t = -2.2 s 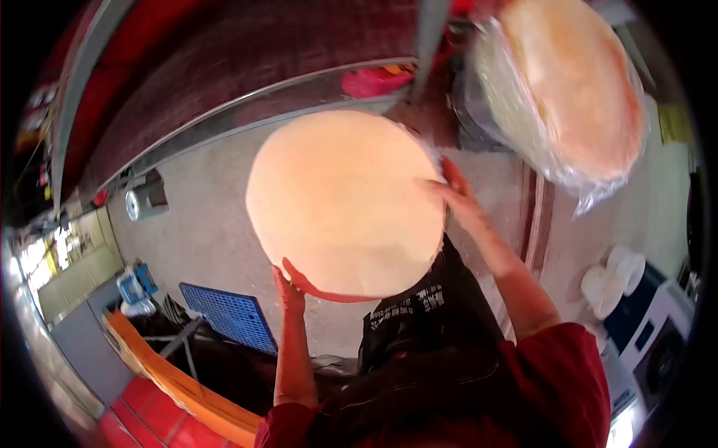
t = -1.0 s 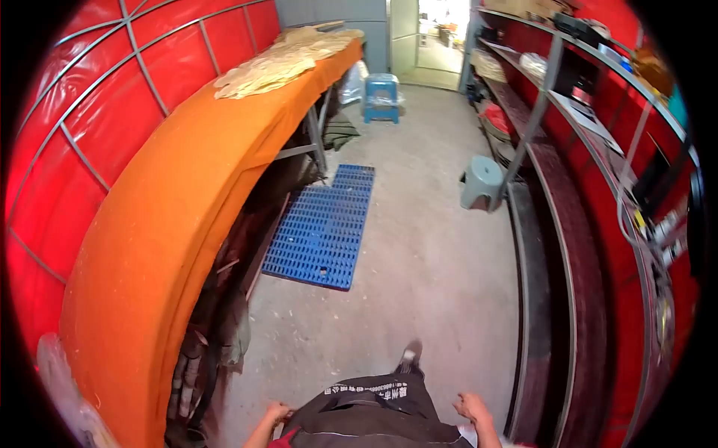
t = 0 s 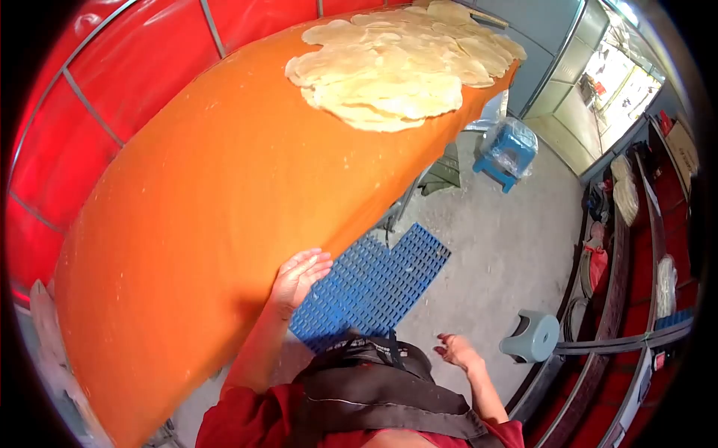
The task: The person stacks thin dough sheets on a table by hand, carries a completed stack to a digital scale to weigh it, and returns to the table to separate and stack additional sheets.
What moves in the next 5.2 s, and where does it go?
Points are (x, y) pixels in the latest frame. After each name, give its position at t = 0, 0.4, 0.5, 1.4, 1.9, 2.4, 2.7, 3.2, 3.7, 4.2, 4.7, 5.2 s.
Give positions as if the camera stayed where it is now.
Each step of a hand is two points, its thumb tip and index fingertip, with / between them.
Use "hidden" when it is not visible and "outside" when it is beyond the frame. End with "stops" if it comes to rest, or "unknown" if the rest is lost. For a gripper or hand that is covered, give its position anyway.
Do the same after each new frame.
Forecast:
stack of thin round dough sheets: hidden hidden hidden (315, 56) (325, 58) (363, 43) (364, 49) (407, 41) (404, 40) (367, 46) (374, 39) (362, 69)
left hand: (310, 257)/(318, 252) (343, 150)/(346, 148) (343, 125)/(345, 123) (316, 69)/(317, 70) (315, 65)/(317, 67) (350, 71)/(349, 69) (354, 65)/(350, 61) (398, 67)/(400, 68) (372, 79)/(367, 75) (346, 82)/(355, 84) (349, 97)/(345, 99) (346, 69)/(353, 72)
right hand: (436, 350)/(440, 339) (465, 180)/(461, 175) (464, 141)/(458, 138) (331, 51)/(329, 53) (331, 68)/(327, 68) (368, 64)/(363, 60) (370, 61)/(368, 56) (412, 59)/(408, 53) (416, 45)/(411, 43) (394, 52)/(383, 51) (393, 30)/(397, 31) (381, 88)/(379, 85)

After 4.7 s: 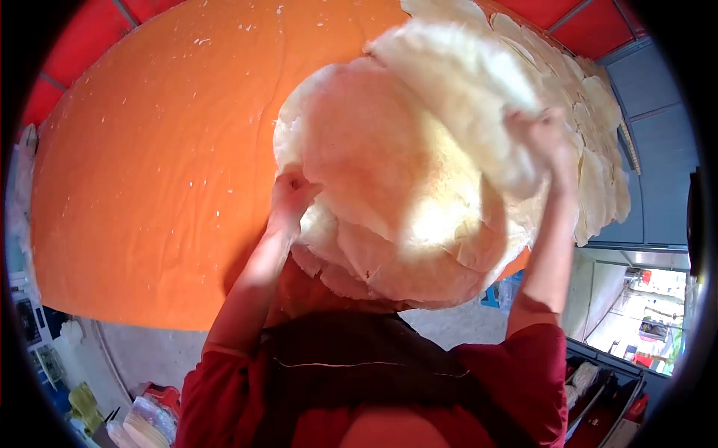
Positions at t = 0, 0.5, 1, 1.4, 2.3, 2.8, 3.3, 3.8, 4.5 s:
stack of thin round dough sheets: (466, 99) (385, 146) (550, 70) (489, 80) (545, 113) (519, 155) (538, 136) (483, 183) (467, 186)
left hand: (321, 183)/(319, 177) (333, 147)/(343, 159) (401, 137)/(401, 137) (413, 117)/(416, 113) (456, 176)/(460, 172) (487, 185)/(493, 162) (417, 164)/(418, 151) (430, 168)/(457, 167) (399, 167)/(431, 176)
right hand: (512, 114)/(517, 121) (377, 212)/(382, 201) (593, 68)/(584, 50) (499, 97)/(500, 86) (555, 148)/(547, 132) (528, 204)/(530, 177) (563, 190)/(563, 165) (458, 241)/(465, 213) (560, 285)/(563, 223)

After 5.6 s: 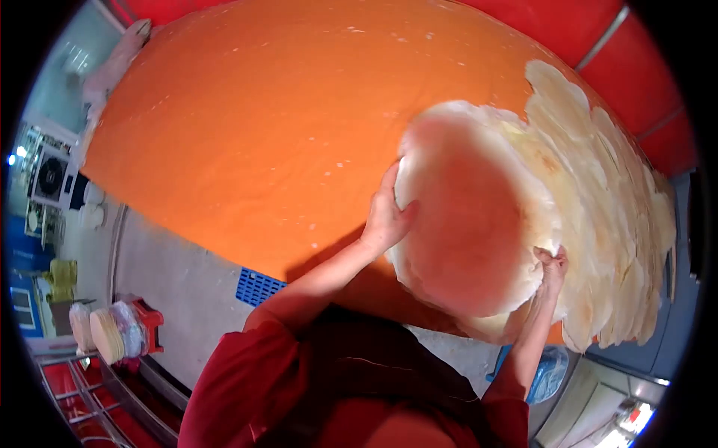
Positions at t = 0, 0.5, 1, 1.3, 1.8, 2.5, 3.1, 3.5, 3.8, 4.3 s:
stack of thin round dough sheets: (473, 211) (269, 166) (275, 165) stops
stack of thin round dough sheets: hidden hidden hidden hidden (609, 186) (545, 184) (535, 170) (624, 164) (568, 233) (605, 212)
left hand: (417, 204)/(400, 163) (215, 187)/(204, 171) (262, 194)/(261, 164) (417, 263)/(428, 250) (487, 220)/(492, 213) (491, 187)/(496, 175) (499, 149)/(506, 159) (518, 210)/(519, 214) (523, 220)/(535, 208) (500, 214)/(506, 209)
right hand: (537, 250)/(547, 238) (324, 165)/(343, 155) (423, 281)/(461, 252) (461, 291)/(481, 274) (590, 223)/(589, 212) (525, 202)/(526, 191) (522, 189)/(524, 183) (635, 209)/(633, 199) (534, 255)/(543, 240) (600, 243)/(601, 235)

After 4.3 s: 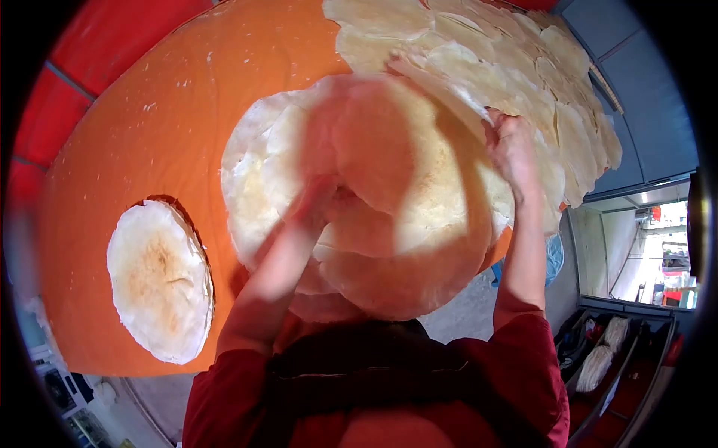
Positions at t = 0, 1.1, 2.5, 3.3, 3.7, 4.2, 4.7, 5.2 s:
stack of thin round dough sheets: (471, 101) (349, 171) (386, 239) (328, 231) (335, 230) (150, 277) (154, 292) (155, 286)
left hand: (348, 189)/(354, 178) (286, 177)/(311, 172) (328, 250)/(365, 243) (267, 269)/(246, 256) (259, 238)/(238, 238) (101, 306)/(82, 300) (140, 334)/(132, 337) (107, 317)/(96, 314)
right hand: (487, 139)/(483, 129) (339, 230)/(344, 203) (430, 292)/(433, 277) (409, 211)/(416, 199) (440, 210)/(433, 198) (242, 209)/(242, 166) (167, 233)/(163, 209) (227, 236)/(238, 198)

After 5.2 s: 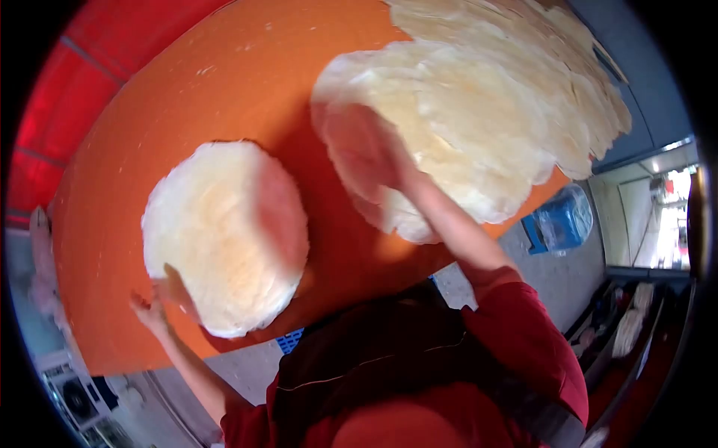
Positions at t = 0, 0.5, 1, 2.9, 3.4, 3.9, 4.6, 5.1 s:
stack of thin round dough sheets: hidden (487, 94) (463, 101) (480, 36) (465, 128) (534, 45) (524, 83) (460, 77)
left hand: (148, 290)/(134, 288) (391, 195)/(381, 186) (367, 181)/(351, 188) (416, 155)/(414, 145) (466, 180)/(474, 154) (478, 154)/(479, 151) (423, 156)/(422, 148) (411, 113)/(421, 116)
right hand: (343, 153)/(358, 114) (510, 116)/(506, 114) (468, 137)/(463, 142) (513, 34)/(508, 35) (495, 195)/(479, 175) (562, 91)/(556, 85) (559, 96)/(559, 89) (467, 117)/(453, 105)

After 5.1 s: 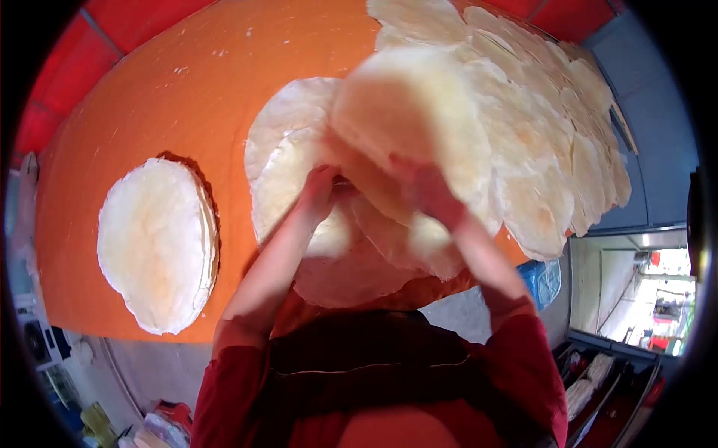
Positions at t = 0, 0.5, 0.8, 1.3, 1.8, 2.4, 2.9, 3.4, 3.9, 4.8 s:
stack of thin round dough sheets: (409, 129) (446, 100) (456, 159) (429, 185) (327, 177) (369, 141) (310, 138) (346, 70) (405, 163) (399, 178)
left hand: (338, 165)/(349, 169) (348, 202)/(355, 197) (374, 231)/(386, 216) (353, 225)/(343, 207) (227, 230)/(260, 239) (263, 235)/(277, 232) (273, 191)/(283, 194) (304, 198)/(314, 199) (327, 199)/(345, 200) (304, 230)/(312, 199)
right hand: (403, 178)/(392, 161) (497, 119)/(494, 111) (448, 215)/(437, 194) (444, 212)/(446, 196) (363, 230)/(345, 221) (438, 141)/(446, 140) (315, 193)/(303, 177) (408, 71)/(411, 67) (401, 217)/(398, 214) (539, 167)/(528, 149)

